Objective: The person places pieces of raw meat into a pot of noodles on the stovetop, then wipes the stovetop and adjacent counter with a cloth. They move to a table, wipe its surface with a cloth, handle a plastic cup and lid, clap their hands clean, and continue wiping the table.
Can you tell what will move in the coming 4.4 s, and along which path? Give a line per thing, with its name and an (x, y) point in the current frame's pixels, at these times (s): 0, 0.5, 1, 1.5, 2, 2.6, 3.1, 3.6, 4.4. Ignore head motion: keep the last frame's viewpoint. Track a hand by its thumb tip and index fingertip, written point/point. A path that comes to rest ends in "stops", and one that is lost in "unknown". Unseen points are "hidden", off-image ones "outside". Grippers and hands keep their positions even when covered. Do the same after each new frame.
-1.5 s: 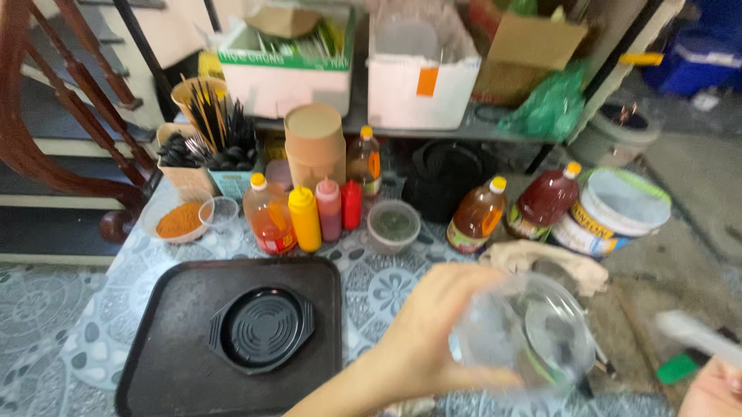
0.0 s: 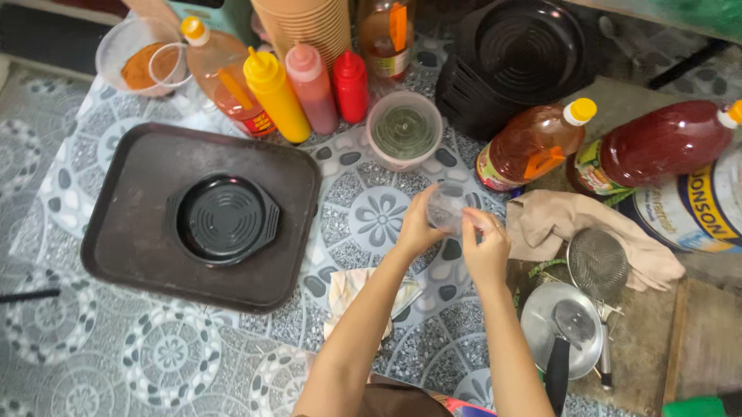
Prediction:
white striped wiping cloth: (365, 298) (365, 298) (387, 285) (447, 274) (429, 290) stops
left hand: (451, 232)/(435, 183) (376, 259)/(372, 250) (358, 279)/(361, 273) (359, 294)/(357, 289) (374, 324)/(379, 314) (397, 328)/(403, 322) (398, 350)/(401, 344) (403, 369)/(406, 364) (394, 349)/(395, 345)
right hand: (466, 218)/(466, 210) (453, 237)/(487, 217) (348, 298)/(349, 273) (417, 277)/(428, 248) (391, 323)/(391, 322) (413, 328)/(413, 322) (415, 348)/(417, 342) (417, 364)/(422, 359) (413, 345)/(422, 338)

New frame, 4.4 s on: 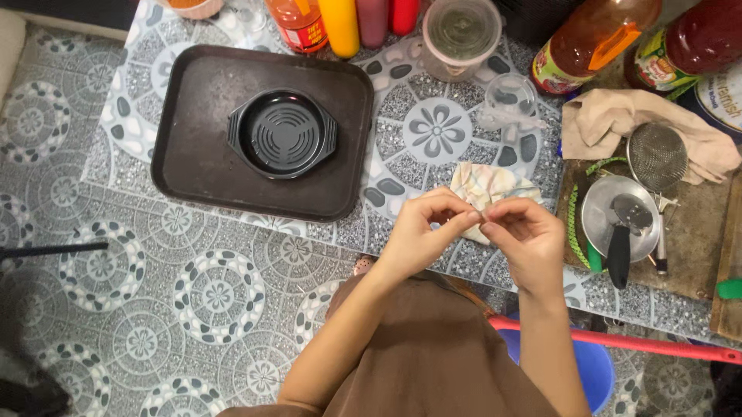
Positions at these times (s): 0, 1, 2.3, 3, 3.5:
left hand: (475, 219)/(474, 218) (507, 235)/(510, 228) (516, 265)/(518, 257) (479, 248)/(477, 242) (407, 222)/(402, 225)
right hand: (486, 225)/(496, 216) (525, 233)/(536, 228) (531, 248)/(531, 244) (493, 241)/(506, 239) (441, 188)/(466, 160)

